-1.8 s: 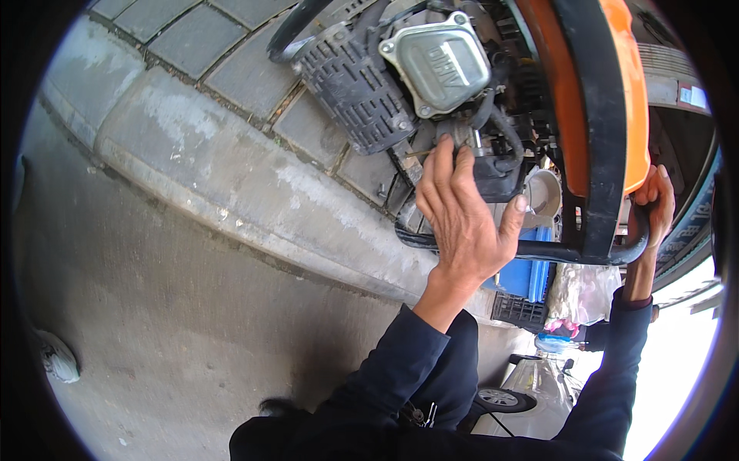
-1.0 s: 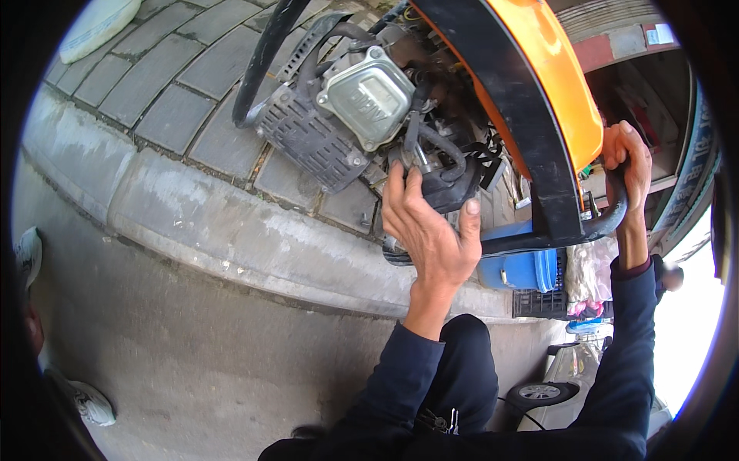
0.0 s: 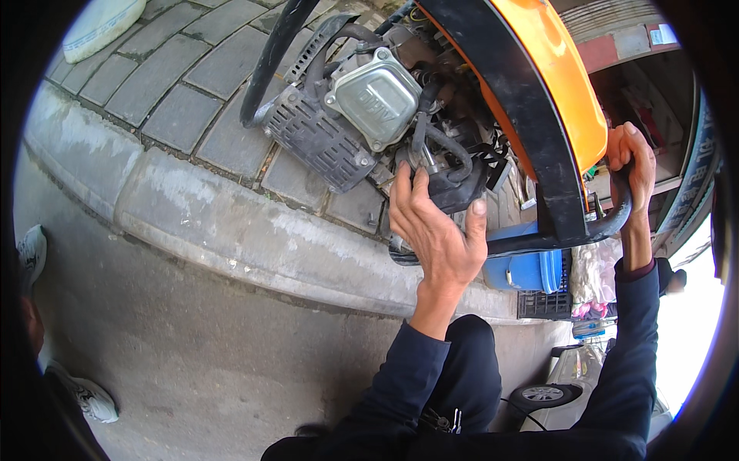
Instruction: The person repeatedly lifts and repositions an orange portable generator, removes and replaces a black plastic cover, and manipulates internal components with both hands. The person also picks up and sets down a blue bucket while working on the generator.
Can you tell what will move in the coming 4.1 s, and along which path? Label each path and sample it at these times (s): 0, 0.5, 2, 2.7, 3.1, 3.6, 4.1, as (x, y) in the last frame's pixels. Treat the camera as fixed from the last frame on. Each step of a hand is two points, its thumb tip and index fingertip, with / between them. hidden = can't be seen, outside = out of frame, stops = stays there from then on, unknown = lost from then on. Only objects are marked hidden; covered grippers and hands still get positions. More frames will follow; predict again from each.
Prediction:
left hand: (485, 202)/(423, 167) (484, 204)/(423, 170) (481, 205)/(422, 171) (454, 190)/(410, 163) (432, 93)/(433, 68) (429, 95)/(435, 73) (433, 91)/(437, 74)

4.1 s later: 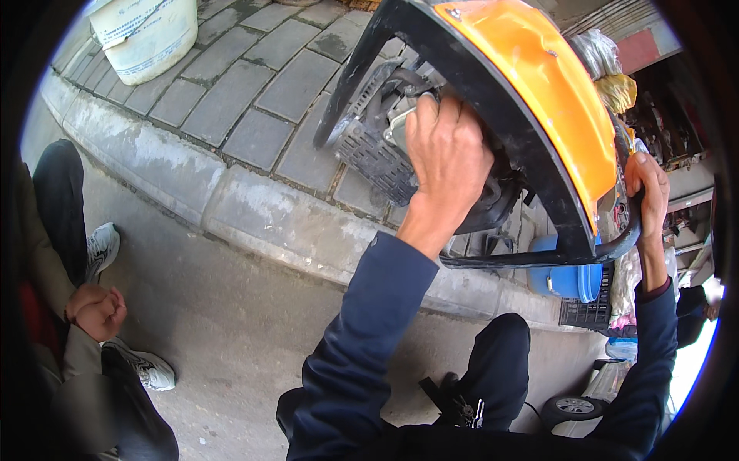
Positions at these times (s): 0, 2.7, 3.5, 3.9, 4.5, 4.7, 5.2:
black starter cord handle: hidden (534, 190) (534, 190) (534, 190) (532, 191) (532, 206) (522, 192)
left hand: (471, 127)/(473, 113) (441, 90)/(407, 72) (446, 93)/(416, 76) (445, 89)/(411, 69) (443, 92)/(411, 80) (443, 96)/(412, 80) (437, 92)/(411, 77)
right hand: (640, 154)/(637, 182) (634, 223)/(636, 196) (531, 205)/(524, 197) (534, 196)/(527, 185) (527, 182)/(515, 177) (528, 198)/(521, 193) (521, 174)/(511, 184)

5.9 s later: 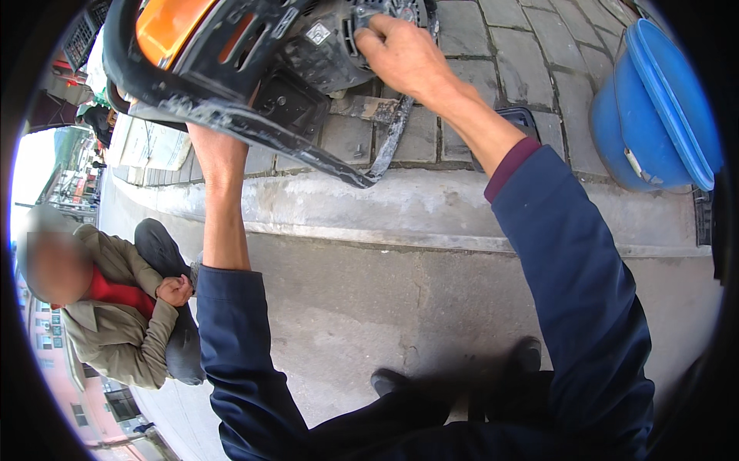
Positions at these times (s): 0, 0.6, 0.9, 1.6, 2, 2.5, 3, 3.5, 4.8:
orange portable generator: (266, 63) (266, 63) (266, 63) (266, 63) (266, 63) (266, 63) (266, 63) (258, 17) (258, 34)
black starter cord handle: (363, 32) (366, 34) (365, 32) (368, 15) (364, 30) (372, 69) (314, 64) hidden hidden
left hand: (250, 81)/(232, 74) (253, 62)/(240, 45) (243, 68)/(226, 54) outside outside outside/(270, 10) outside/(279, 5) outside/(271, 3) outside/(291, 21)
right hand: (362, 32)/(375, 41) (361, 40)/(363, 48) (361, 38)/(361, 48) (353, 22)/(355, 52) (359, 34)/(355, 55) (384, 54)/(376, 71) (346, 48)/(321, 73) unknown

